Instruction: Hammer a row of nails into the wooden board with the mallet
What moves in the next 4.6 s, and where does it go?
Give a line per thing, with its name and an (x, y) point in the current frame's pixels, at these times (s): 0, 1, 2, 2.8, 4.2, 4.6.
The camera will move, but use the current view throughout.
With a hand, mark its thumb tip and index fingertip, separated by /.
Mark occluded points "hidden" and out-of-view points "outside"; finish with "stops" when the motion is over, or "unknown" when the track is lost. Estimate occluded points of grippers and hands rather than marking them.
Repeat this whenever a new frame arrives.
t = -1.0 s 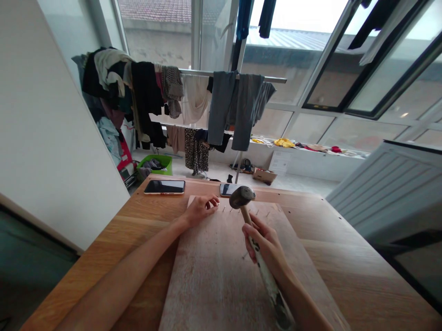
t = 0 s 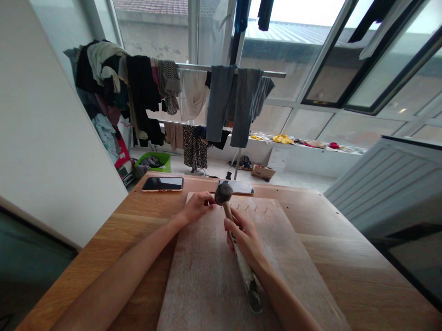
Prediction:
mallet with black head and white handle: (235, 237) (272, 230) (251, 233) (227, 238) (258, 261) (255, 260)
right hand: (224, 219)/(220, 212) (269, 204)/(269, 212) (243, 212)/(243, 217) (213, 218)/(214, 221) (268, 259)/(263, 252) (329, 318)/(313, 290)

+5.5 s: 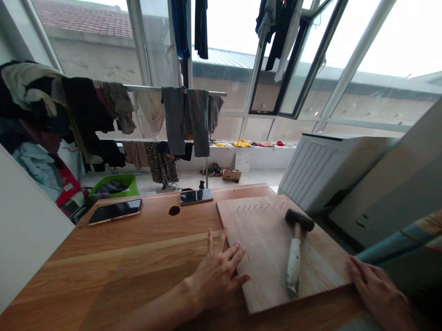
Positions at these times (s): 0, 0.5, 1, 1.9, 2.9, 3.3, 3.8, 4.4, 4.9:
mallet with black head and white handle: (296, 245) (296, 245) (296, 245) (227, 257) (227, 244) (229, 241) stops
wooden board: (276, 244) (250, 254) (208, 262) stops
left hand: (249, 282)/(250, 249) (206, 293)/(212, 259) (137, 304)/(147, 277) (176, 211)/(176, 209) (172, 219)/(178, 211) (179, 220)/(181, 210) (184, 210)/(183, 205) (185, 207)/(185, 205) (189, 212)/(190, 213)

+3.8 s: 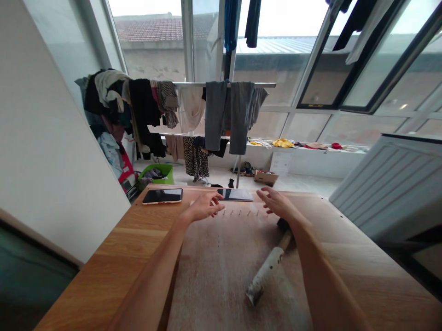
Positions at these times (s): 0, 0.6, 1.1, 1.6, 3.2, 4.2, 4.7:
left hand: (225, 207)/(223, 202) (226, 204)/(226, 202) (230, 209)/(230, 211) (233, 212)/(235, 214) (237, 200)/(236, 198) (166, 203)/(165, 191) (165, 202)/(162, 190)
right hand: (258, 191)/(258, 191) (256, 197)/(255, 189) (254, 210)/(242, 200) (244, 209)/(236, 210) (256, 191)/(255, 185) (237, 200)/(237, 190) (239, 201)/(235, 189)

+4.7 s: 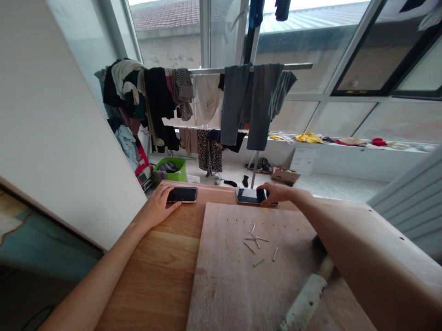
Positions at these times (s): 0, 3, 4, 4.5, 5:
wooden board: (264, 274) (266, 279) (332, 283) (215, 271) (195, 270)
left hand: (179, 202)/(176, 188) (193, 305)/(207, 274) (266, 329)/(272, 288) (135, 319)/(143, 287) (117, 300)/(128, 272)
right hand: (261, 206)/(256, 191) outside/(357, 318) outside unknown

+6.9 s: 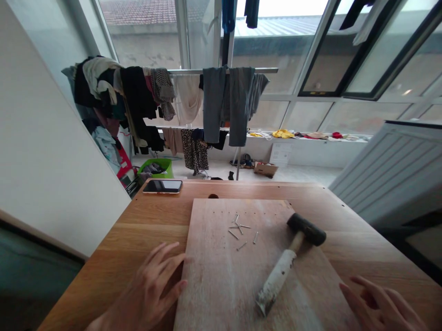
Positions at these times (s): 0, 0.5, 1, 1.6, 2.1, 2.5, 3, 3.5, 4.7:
mallet with black head and white handle: (289, 256) (295, 259) (327, 250) (317, 239) (318, 239) (329, 245) (336, 249) (333, 250) (323, 245)
small metal nail: (256, 237) (256, 237) (267, 223) (278, 209) stops
left hand: (181, 280)/(189, 258) (238, 217)/(239, 214) (267, 247)/(268, 247) (279, 211)/(282, 210) (281, 212)/(283, 211) (279, 213)/(279, 210) (279, 213)/(278, 206) (277, 213)/(279, 205) (270, 211)/(269, 208)

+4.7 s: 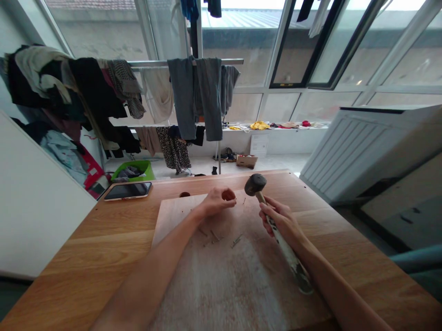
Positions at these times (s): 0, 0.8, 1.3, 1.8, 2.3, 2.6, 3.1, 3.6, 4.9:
mallet with black head and white handle: (276, 230) (273, 233) (271, 234) (269, 237) (270, 237) (274, 230) (273, 230) (271, 230) (255, 235)
left hand: (236, 203)/(236, 200) (234, 201)/(236, 198) (234, 202)/(236, 199) (232, 203)/(236, 194) (234, 205)/(235, 194) (232, 228)/(243, 227) (234, 241)/(238, 241) (227, 240)/(226, 239) (223, 205)/(226, 197)
right hand: (259, 203)/(254, 195) (255, 210)/(249, 199) (253, 213)/(246, 200) (250, 216)/(243, 202) (251, 215)/(244, 202) (258, 208)/(253, 195) (256, 209)/(251, 197) (255, 209)/(251, 198) (237, 210)/(231, 201)

